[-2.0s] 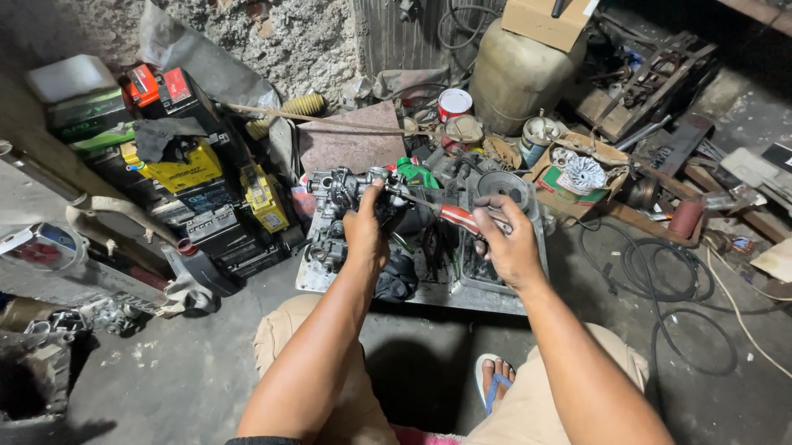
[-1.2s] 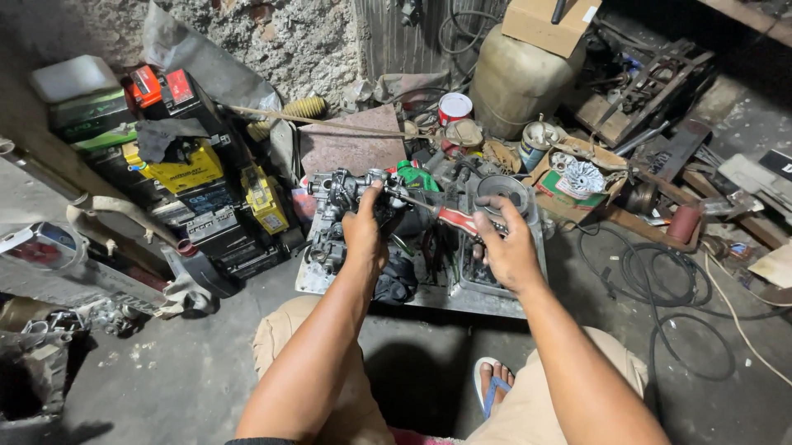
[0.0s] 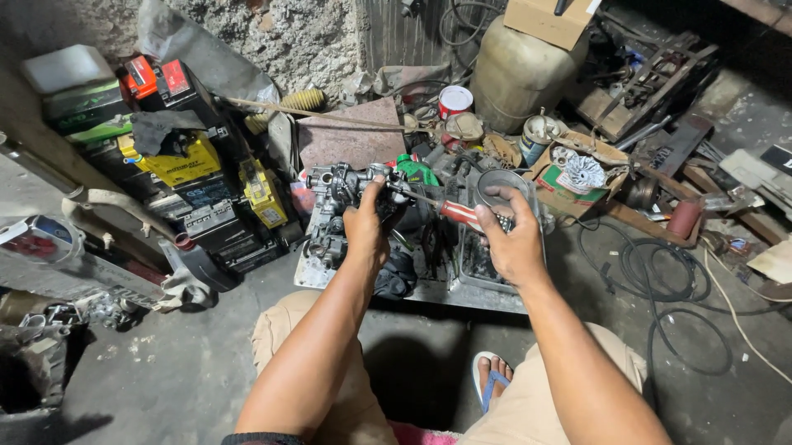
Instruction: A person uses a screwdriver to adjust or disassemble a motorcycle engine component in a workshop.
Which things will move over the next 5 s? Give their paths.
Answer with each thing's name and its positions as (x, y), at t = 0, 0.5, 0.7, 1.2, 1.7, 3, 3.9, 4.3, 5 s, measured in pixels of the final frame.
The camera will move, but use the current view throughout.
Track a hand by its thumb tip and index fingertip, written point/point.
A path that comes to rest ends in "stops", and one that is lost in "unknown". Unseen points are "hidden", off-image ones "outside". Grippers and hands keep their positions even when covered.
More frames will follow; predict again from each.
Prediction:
right hand: (480, 209)/(486, 193) (493, 203)/(490, 198) (491, 206)/(491, 194) (495, 201)/(481, 210) (485, 205)/(484, 201) (497, 202)/(484, 204) (494, 203)/(485, 202) (483, 207)/(487, 193) (493, 206)/(487, 198)

